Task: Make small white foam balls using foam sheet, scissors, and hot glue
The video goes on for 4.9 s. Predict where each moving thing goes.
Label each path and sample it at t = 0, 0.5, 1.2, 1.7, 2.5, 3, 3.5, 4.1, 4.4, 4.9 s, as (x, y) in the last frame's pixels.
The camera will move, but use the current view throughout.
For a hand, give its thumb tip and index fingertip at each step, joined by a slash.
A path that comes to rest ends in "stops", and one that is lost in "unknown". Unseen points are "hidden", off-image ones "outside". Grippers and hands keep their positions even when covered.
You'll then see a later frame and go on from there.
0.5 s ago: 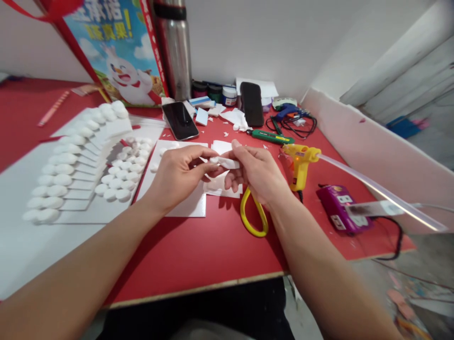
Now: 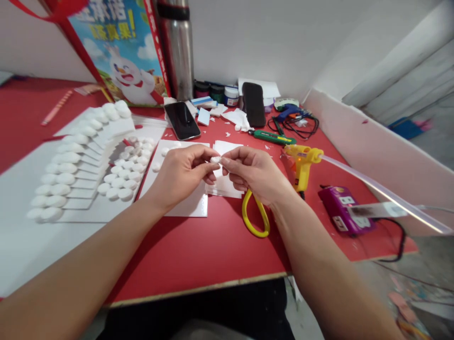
right hand: (217, 159)/(226, 163) (223, 164)/(226, 171) (222, 165)/(226, 174) (221, 162)/(227, 170) (224, 163)/(225, 168) (230, 145)/(230, 162) (222, 163)/(224, 157) (222, 163)/(226, 162) (224, 162)/(227, 167) (220, 163)/(224, 168)

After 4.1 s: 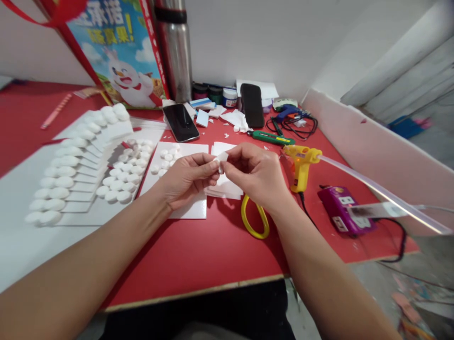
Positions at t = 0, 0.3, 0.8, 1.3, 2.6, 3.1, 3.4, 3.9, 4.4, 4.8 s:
small white foam piece: (219, 165) (217, 163) (215, 163) (219, 158) (209, 149) (206, 148) (206, 149) stops
yellow hot glue gun: (302, 161) (302, 161) (302, 161) (302, 161) (299, 146) (252, 163) stops
left hand: (227, 164)/(219, 166) (229, 168)/(220, 165) (226, 168)/(222, 163) (225, 162)/(222, 160) (214, 150)/(213, 151) (212, 146)/(210, 146) (212, 148)/(211, 147) stops
right hand: (220, 165)/(224, 164) (222, 164)/(225, 168) (218, 164)/(222, 169) (223, 154)/(230, 167) (275, 153)/(274, 162) (239, 173)/(240, 183) (237, 174)/(239, 185) (236, 173)/(242, 189) stops

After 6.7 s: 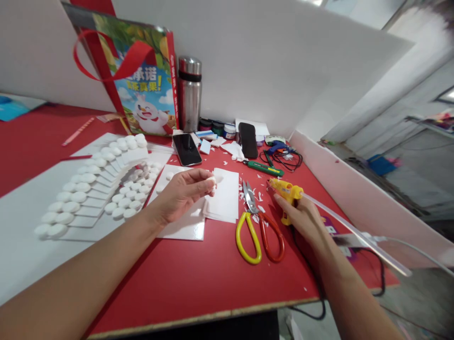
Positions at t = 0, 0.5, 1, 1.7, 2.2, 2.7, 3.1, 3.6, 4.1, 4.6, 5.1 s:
small white foam piece: (216, 178) (216, 181) (216, 180) (217, 186) (219, 188) (215, 186) (217, 188) (218, 182) (216, 186) (213, 181) (222, 190)
left hand: (215, 183)/(213, 180) (218, 186)/(215, 181) (218, 182)/(216, 181) (222, 188)/(219, 188) (226, 191)/(217, 193) (219, 183)/(217, 188) (223, 188)/(216, 196) (219, 183)/(217, 186) (223, 185)/(213, 193) (216, 180)/(214, 185) (226, 190)/(223, 194)

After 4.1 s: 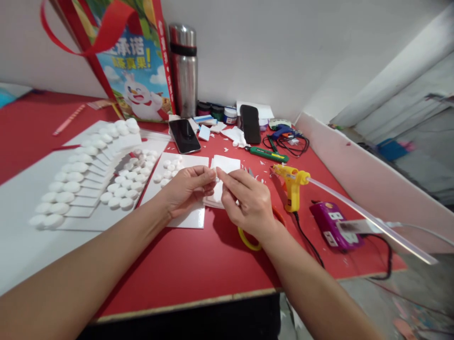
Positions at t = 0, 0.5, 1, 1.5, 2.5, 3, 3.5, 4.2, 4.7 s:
yellow hot glue gun: (292, 181) (292, 181) (292, 181) (292, 181) (292, 181) (292, 181) (296, 180) (257, 178) (255, 179)
left hand: (222, 171)/(212, 181) (215, 166)/(213, 172) (226, 176)/(223, 181) (228, 180)/(221, 178) (223, 176)/(219, 180) (220, 174)/(218, 178) (218, 172)/(217, 171) (216, 166)/(212, 165) (218, 168)/(214, 168)
right hand: (227, 188)/(213, 170) (229, 190)/(215, 176) (230, 177)/(224, 176) (227, 180)/(224, 182) (224, 179)/(225, 181) (283, 210)/(293, 218) (283, 184)/(290, 195) (244, 186)/(249, 205) (242, 188)/(247, 205)

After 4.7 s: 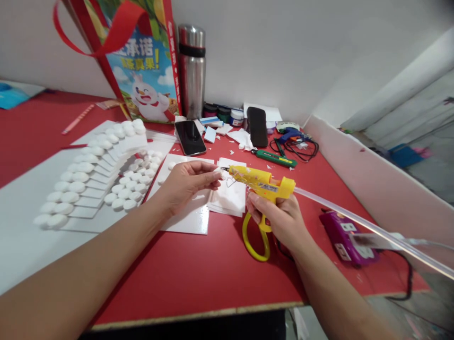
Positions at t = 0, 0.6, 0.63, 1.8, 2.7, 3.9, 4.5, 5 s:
small white foam piece: (221, 173) (219, 170) (220, 170) (221, 173) (219, 171) (224, 181) (229, 192) (228, 191)
yellow hot glue gun: (264, 186) (265, 187) (265, 187) (265, 187) (298, 183) (308, 196) stops
left hand: (225, 173)/(220, 172) (223, 170)/(218, 168) (223, 169)/(218, 167) (225, 171)/(220, 170) (223, 169)/(218, 168) (228, 183)/(225, 177) (235, 196)/(230, 193) (235, 195)/(233, 193)
right hand: (249, 194)/(253, 212) (250, 194)/(257, 215) (250, 194)/(257, 215) (249, 195)/(257, 216) (282, 188)/(282, 198) (318, 228)/(330, 210) (255, 207)/(249, 200) (233, 181)/(233, 186)

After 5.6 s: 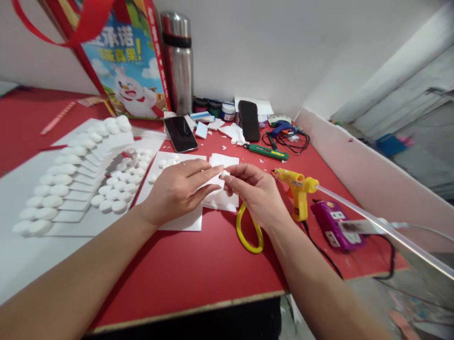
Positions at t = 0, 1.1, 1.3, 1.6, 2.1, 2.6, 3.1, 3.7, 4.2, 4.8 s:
small white foam piece: (224, 175) (230, 169) (233, 168) (228, 169) (219, 172) (217, 177) (217, 178) (214, 179) (211, 177) (201, 166)
yellow hot glue gun: (298, 187) (298, 187) (298, 187) (298, 187) (298, 187) (298, 187) (298, 187) (298, 187) (296, 187) (249, 178)
left hand: (217, 187)/(226, 173) (219, 173)/(210, 189) (224, 178)/(204, 202) (222, 170)/(223, 168) (223, 172)/(221, 170) (225, 180)/(220, 175) (226, 183)/(219, 177) (220, 179)/(214, 178) (218, 176)/(214, 174) (203, 167)/(205, 164)
right hand: (224, 176)/(226, 174) (228, 174)/(231, 164) (230, 172)/(233, 162) (228, 175)/(232, 162) (224, 180)/(224, 170) (224, 179)/(222, 181) (225, 180)/(222, 184) (249, 189)/(251, 199) (286, 195)/(297, 203) (237, 190)/(240, 209)

